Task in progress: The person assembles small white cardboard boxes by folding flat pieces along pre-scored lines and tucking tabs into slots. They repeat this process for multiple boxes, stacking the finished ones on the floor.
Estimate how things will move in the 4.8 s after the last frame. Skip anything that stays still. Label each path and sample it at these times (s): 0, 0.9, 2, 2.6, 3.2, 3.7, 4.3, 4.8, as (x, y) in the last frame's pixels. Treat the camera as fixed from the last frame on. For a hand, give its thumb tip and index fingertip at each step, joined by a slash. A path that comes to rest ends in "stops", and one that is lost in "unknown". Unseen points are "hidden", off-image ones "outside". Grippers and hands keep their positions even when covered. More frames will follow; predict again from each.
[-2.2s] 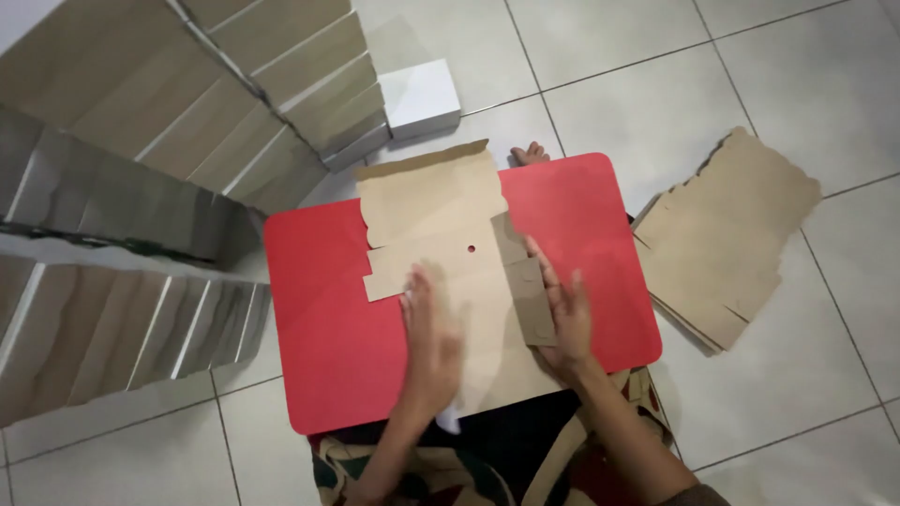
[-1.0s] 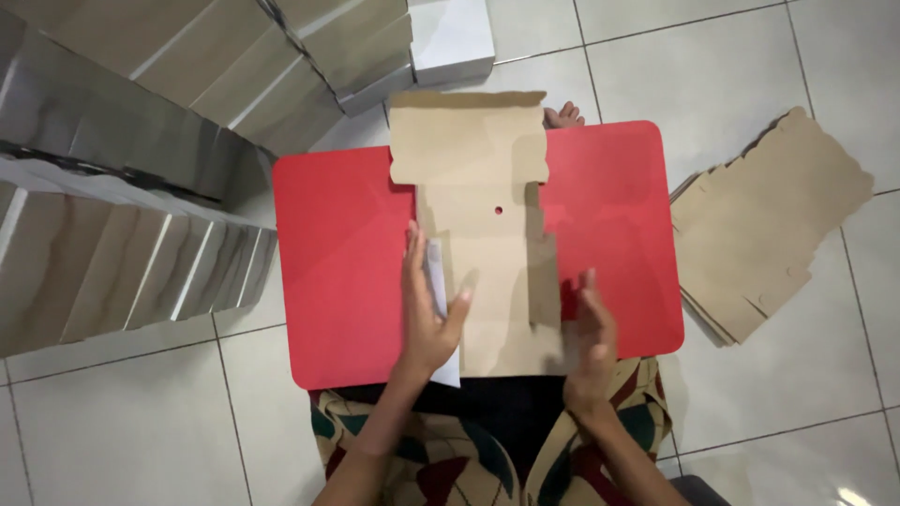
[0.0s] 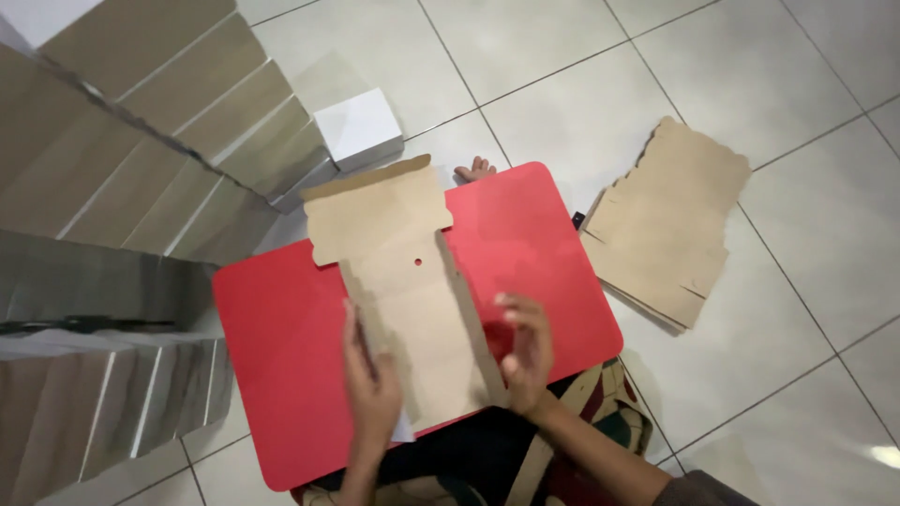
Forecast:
white folding cardboard box: (401, 295) (401, 280) (407, 260) (384, 265) (387, 256) (389, 255) (402, 258) (407, 257)
left hand: (378, 351)/(349, 309) (443, 401)/(453, 358) (418, 324)/(429, 339) (432, 363)/(439, 332) (437, 356)/(428, 349) (438, 347)/(435, 343) (460, 367)/(457, 354) (452, 364)/(452, 361)
right hand: (509, 355)/(504, 319) (476, 306)/(482, 283) (448, 325)/(459, 331) (445, 334)/(459, 345) (449, 333)/(456, 345) (441, 340)/(454, 347) (470, 347)/(470, 352) (491, 291)/(480, 266)

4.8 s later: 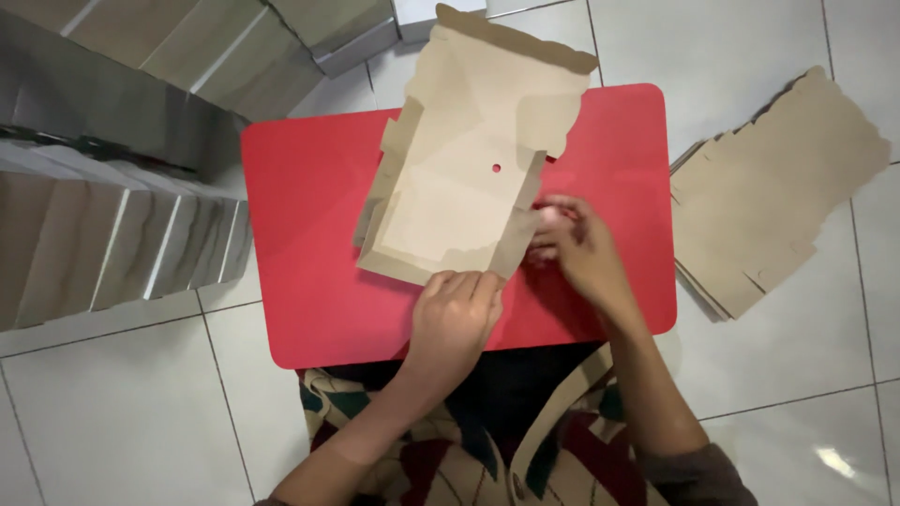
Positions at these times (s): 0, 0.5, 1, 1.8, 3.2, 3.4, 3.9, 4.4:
white folding cardboard box: (471, 162) (465, 168) (452, 125) (435, 195) (432, 183) (432, 159) (447, 169) (448, 148)
left hand: (492, 294)/(494, 291) (556, 168)/(536, 161) (551, 114)/(531, 122) (525, 201)/(509, 191) (524, 258)/(505, 221) (487, 240)/(476, 216) (497, 249)/(498, 211) (497, 259)/(483, 221)
right hand: (556, 226)/(550, 194) (528, 223)/(537, 250) (530, 227)/(550, 238) (534, 218)/(544, 225) (517, 231)/(524, 229) (515, 213)/(542, 188) (470, 268)/(508, 190) (512, 211)/(501, 214)

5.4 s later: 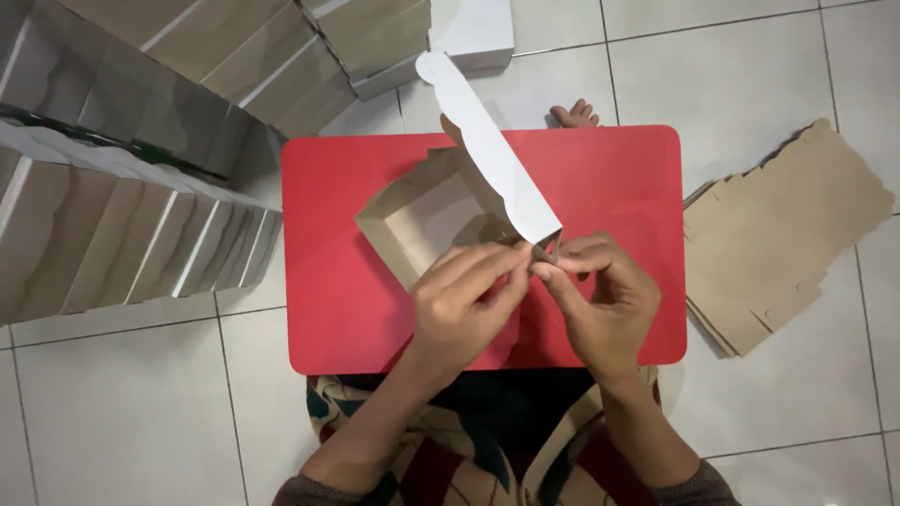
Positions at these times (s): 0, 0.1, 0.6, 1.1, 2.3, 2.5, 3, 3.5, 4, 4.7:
white folding cardboard box: (464, 197) (465, 194) (462, 198) (499, 225) (594, 222) (587, 223) (563, 227) stops
left hand: (525, 256)/(533, 254) (527, 260)/(536, 252) (544, 283)/(540, 253) (444, 311)/(444, 318) (516, 297)/(553, 247) (518, 306)/(555, 270) (527, 293)/(559, 241) (534, 291)/(563, 258) (535, 277)/(559, 187) (545, 298)/(573, 192)
right hand: (535, 264)/(554, 265) (531, 265)/(554, 266) (529, 260)/(546, 259) (580, 173)/(565, 143) (574, 284)/(573, 299) (562, 288)/(566, 295) (571, 260)/(564, 272) (564, 258)/(564, 267) (575, 255)/(582, 264) (557, 282)/(551, 250)

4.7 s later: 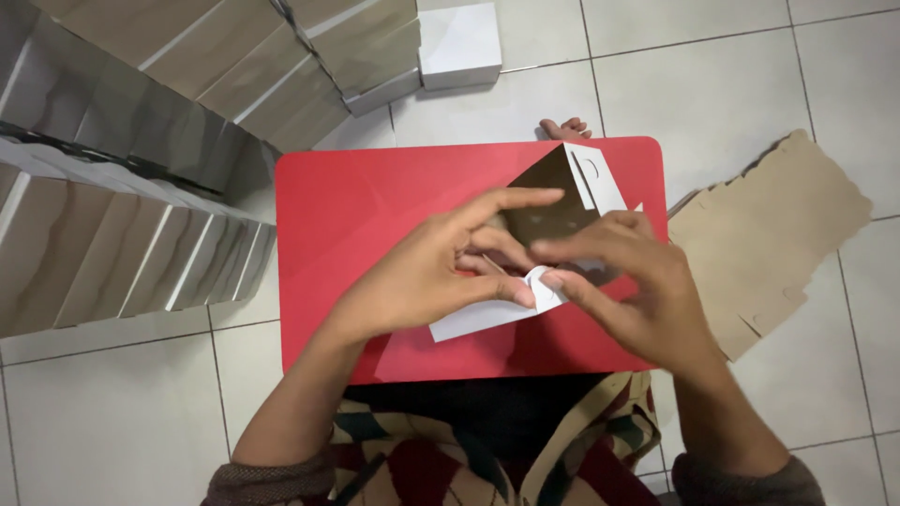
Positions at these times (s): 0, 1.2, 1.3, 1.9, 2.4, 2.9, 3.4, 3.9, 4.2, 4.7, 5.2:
white folding cardboard box: (548, 232) (501, 291) (497, 278) (477, 227) (479, 221) (488, 201) (480, 223) (489, 212) (496, 210) (514, 262) (515, 262)
left hand: (533, 298)/(557, 197) (546, 326)/(541, 318) (558, 316)/(545, 319) (532, 290)/(547, 258) (519, 282)/(510, 280) (510, 273)/(506, 262) (541, 254)/(525, 248) (531, 262)/(523, 248) (532, 261)/(522, 247) (545, 308)/(535, 273) (526, 240)/(517, 230)
right hand: (545, 284)/(539, 252) (531, 336)/(577, 226) (541, 341)/(598, 222) (585, 245)/(629, 194) (620, 238)/(607, 196) (514, 297)/(584, 245) (563, 266)/(566, 263) (553, 259)/(555, 258) (546, 261)/(551, 259) (523, 261)/(575, 191) (549, 247)/(554, 242)

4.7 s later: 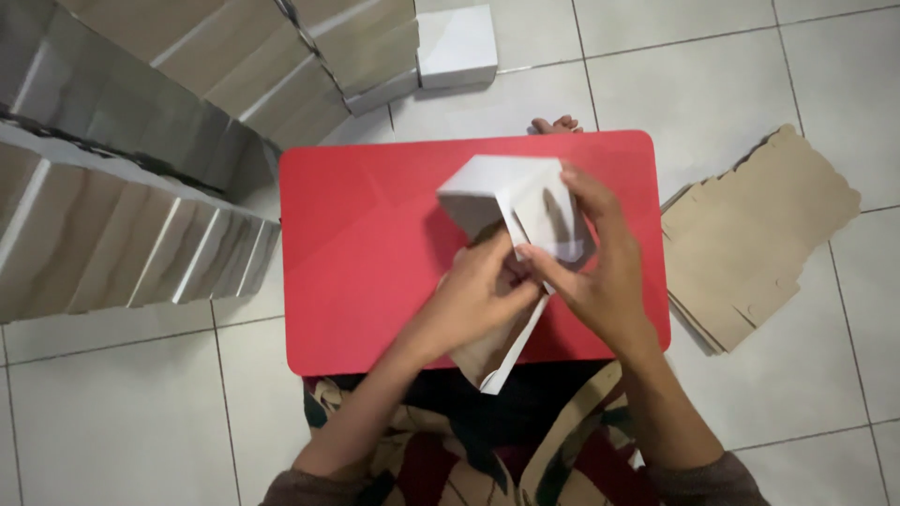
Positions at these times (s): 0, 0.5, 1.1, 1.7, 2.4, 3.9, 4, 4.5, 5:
white folding cardboard box: (509, 246) (510, 247) (506, 231) (449, 202) (475, 201) (485, 255) stops
left hand: (540, 292)/(530, 258) (521, 225)/(512, 217) (514, 223)/(507, 212) (499, 247)/(517, 235) (393, 223)/(369, 179) (434, 334)/(439, 264) (432, 333)/(443, 262) (430, 328)/(470, 257) (462, 282)/(462, 228)
right hand: (518, 244)/(566, 175) (543, 231)/(548, 225) (534, 233)/(540, 231) (598, 229)/(581, 226) (531, 169)/(553, 112) (550, 302)/(545, 240) (552, 302)/(544, 241) (550, 297)/(548, 241) (535, 307)/(551, 231)

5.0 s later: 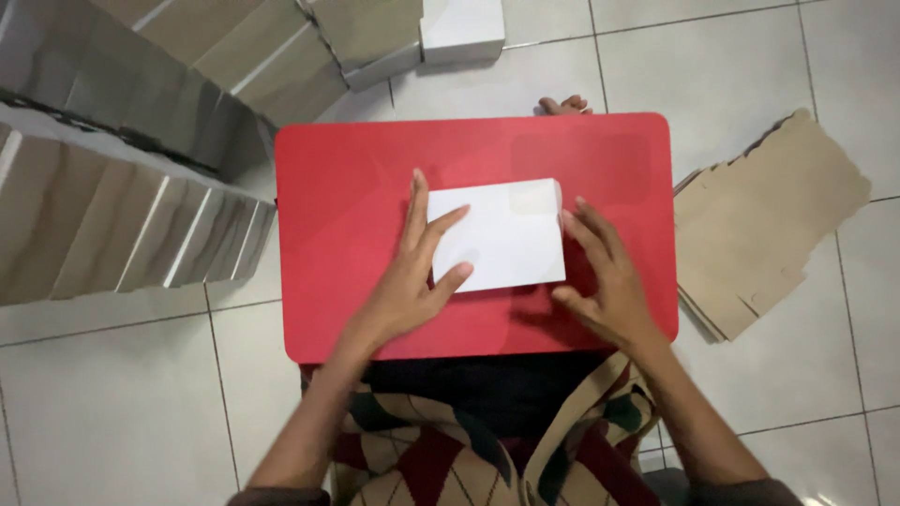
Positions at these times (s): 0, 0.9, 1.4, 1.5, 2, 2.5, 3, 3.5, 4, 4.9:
white folding cardboard box: (494, 235) (513, 228) outside outside outside outside hidden hidden hidden hidden
flat brown cardboard box blank: (766, 222) (766, 222) (766, 222) (766, 222) (766, 222) (766, 222) (766, 222) (766, 222) (466, 76) (516, 53)
left hand: (470, 266)/(471, 210) (453, 229)/(432, 166) outside outside outside (317, 232)/(236, 171) (273, 253)/(221, 214) (383, 156)/(381, 106) (462, 165)/(474, 141) (458, 117)/(468, 117)
right hand: (546, 292)/(563, 214) (586, 283)/(590, 240) outside outside outside (262, 203)/(238, 96) (351, 181)/(332, 136) (488, 170)/(485, 109) (501, 204)/(477, 152) (599, 125)/(575, 108)

